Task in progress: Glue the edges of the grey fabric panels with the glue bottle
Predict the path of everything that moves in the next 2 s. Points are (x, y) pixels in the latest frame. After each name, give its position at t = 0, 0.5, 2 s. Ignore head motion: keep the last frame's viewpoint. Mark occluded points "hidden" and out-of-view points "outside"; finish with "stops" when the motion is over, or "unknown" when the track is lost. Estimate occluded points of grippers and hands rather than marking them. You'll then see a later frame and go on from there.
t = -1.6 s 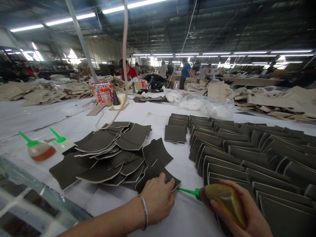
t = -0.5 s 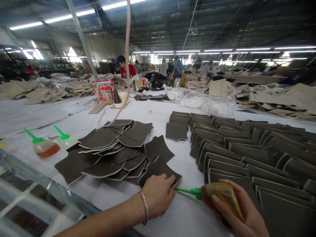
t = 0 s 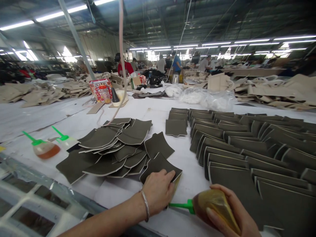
amber glue bottle with green nozzle: (219, 197) (218, 206) (221, 190)

